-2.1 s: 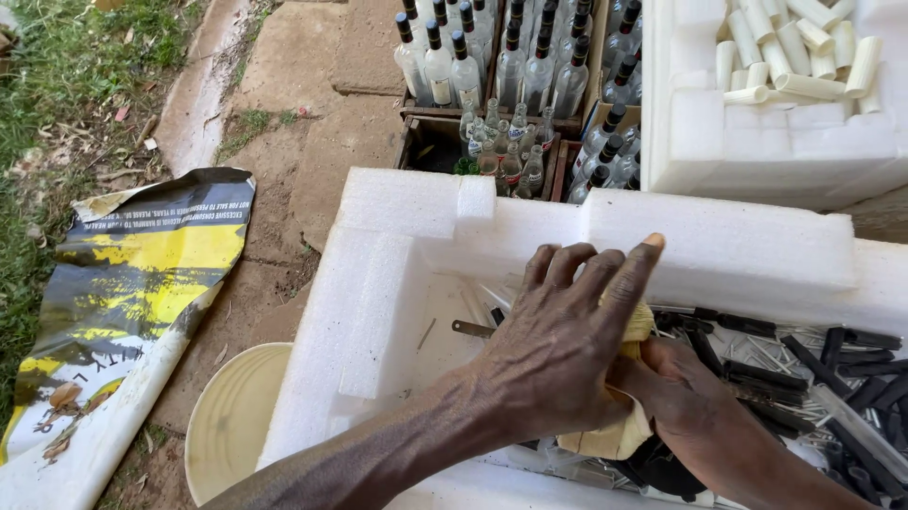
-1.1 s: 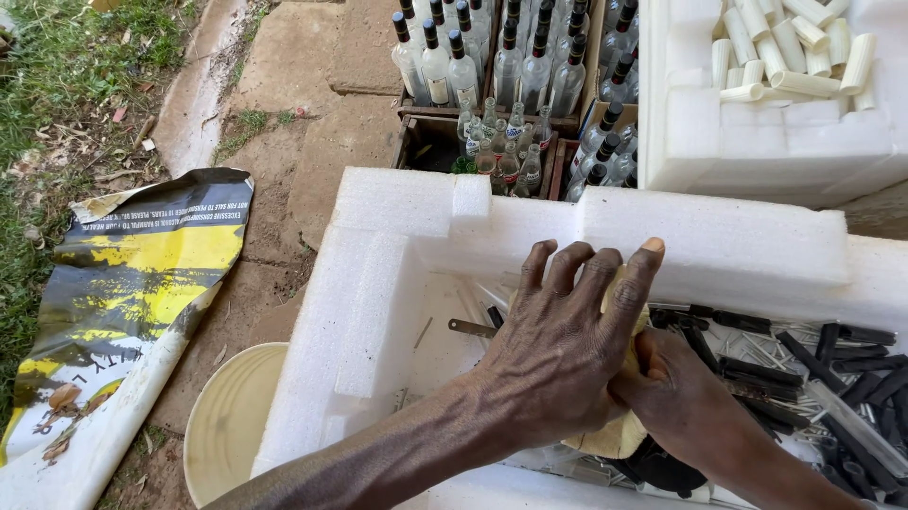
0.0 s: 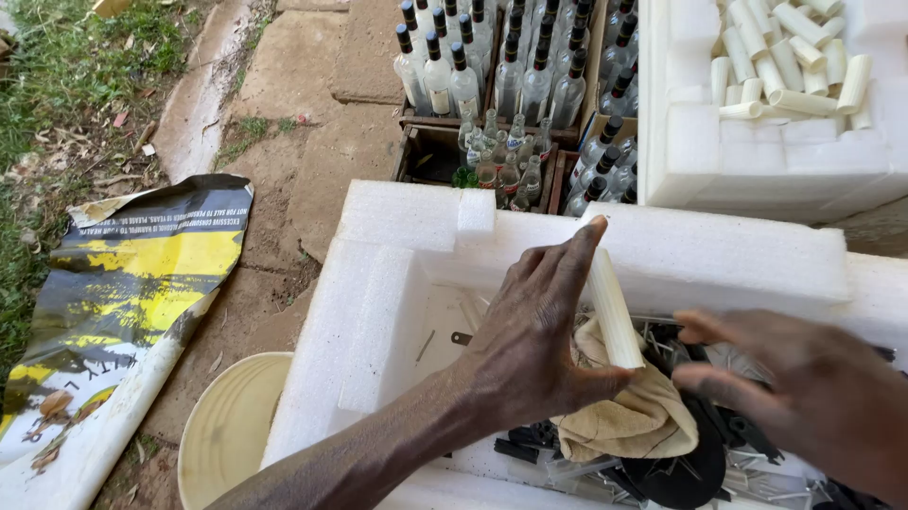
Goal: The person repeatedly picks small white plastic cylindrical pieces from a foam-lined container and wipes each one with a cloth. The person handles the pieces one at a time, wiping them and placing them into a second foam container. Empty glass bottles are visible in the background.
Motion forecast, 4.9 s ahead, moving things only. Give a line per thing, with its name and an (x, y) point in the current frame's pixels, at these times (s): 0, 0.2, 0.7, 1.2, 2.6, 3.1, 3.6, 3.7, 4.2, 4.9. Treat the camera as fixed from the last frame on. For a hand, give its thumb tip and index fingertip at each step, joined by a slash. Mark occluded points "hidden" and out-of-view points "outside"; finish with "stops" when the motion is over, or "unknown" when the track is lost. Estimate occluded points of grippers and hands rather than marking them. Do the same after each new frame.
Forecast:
pale yellow cloth: (627, 408) (627, 408) (640, 364) (585, 336) (560, 286) (547, 273) (615, 366) (619, 373) (619, 373) (681, 366)
white plastic tube: (613, 309) (656, 316) (840, 90) outside hidden hidden hidden hidden hidden hidden
white plastic tube: hidden hidden hidden hidden outside (846, 478) (720, 338) (689, 345) (621, 333) (612, 344)
left hand: (637, 383)/(595, 218) (661, 394)/(636, 234) (638, 397)/(646, 333) (619, 365)/(599, 364) (535, 269)/(537, 245) (545, 266)/(551, 247) (610, 404)/(651, 301) (619, 407)/(647, 279) (644, 420)/(629, 248) (643, 417)/(609, 249)
right hand: (685, 383)/(675, 314) (671, 343)/(631, 306) (846, 106)/(839, 124) unknown

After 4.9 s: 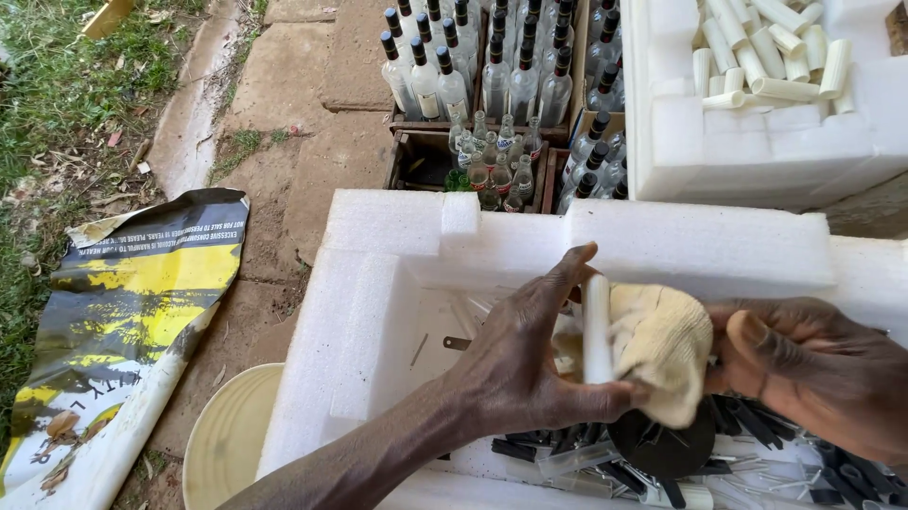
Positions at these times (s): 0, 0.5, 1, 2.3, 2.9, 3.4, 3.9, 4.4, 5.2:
pale yellow cloth: (655, 347) (611, 376) (624, 348) (645, 331) (604, 357) (632, 345) (607, 388) (640, 353) (646, 358)
white plastic tube: (597, 331) (560, 439) (590, 404) (648, 340) (650, 379) (651, 413) (650, 401) (650, 388) (653, 390)
left hand: (629, 400)/(592, 240) (597, 389)/(607, 325) (584, 334)/(591, 327) (672, 427)/(605, 262) (636, 394)/(613, 275) (667, 462)/(625, 275) (641, 442)/(618, 265) (663, 451)/(618, 256) (669, 459)/(623, 264)
right hand: (730, 332)/(665, 328) (614, 391)/(585, 327) (668, 316)/(651, 293) (645, 326)/(635, 292) (648, 377)/(630, 330) (634, 317)/(601, 318) (596, 365)/(565, 321) (647, 322)/(607, 308) (647, 326)/(616, 330)

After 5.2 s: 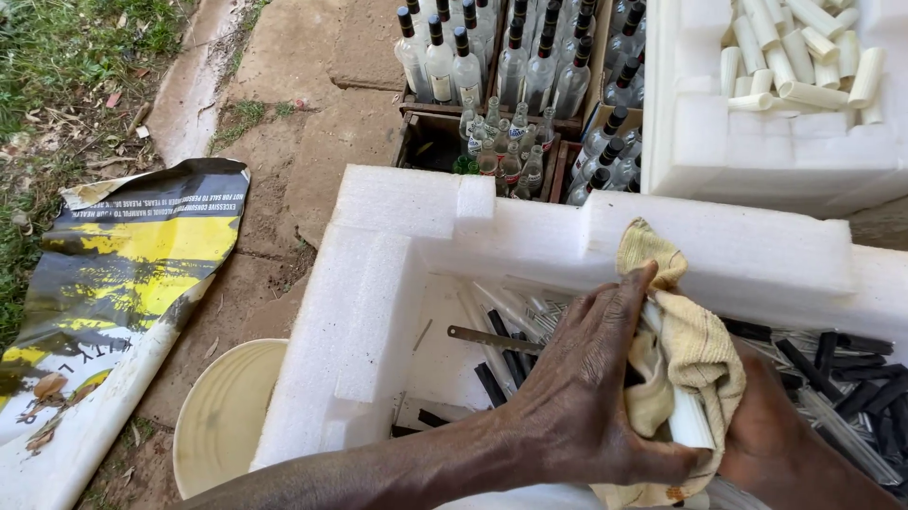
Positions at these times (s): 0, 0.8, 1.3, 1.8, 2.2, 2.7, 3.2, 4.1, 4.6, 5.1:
pale yellow cloth: (681, 357) (669, 360) (636, 405) (674, 382) (637, 377) (701, 375) (654, 381) (674, 408) stops
white plastic tube: (678, 390) (684, 391) (659, 359) (637, 329) (648, 334) (661, 339) (649, 325) (626, 299) (648, 310) (866, 125)
left hand: (691, 461)/(654, 260) (689, 450)/(631, 254) (643, 430)/(643, 247) (667, 418)/(626, 230) (632, 398)/(606, 222) (677, 425)/(621, 237) (651, 413)/(614, 241) (645, 390)/(596, 195) (659, 396)/(619, 211) (668, 378)/(635, 249)
right hand: (664, 325)/(630, 327) (667, 306)/(633, 315) (611, 355)/(571, 336) (651, 346)/(631, 353) (629, 364)/(604, 355) (647, 348)/(616, 339) (629, 339)/(593, 345) (666, 387)/(602, 354) (676, 366)/(634, 335) (902, 166)/(855, 178)

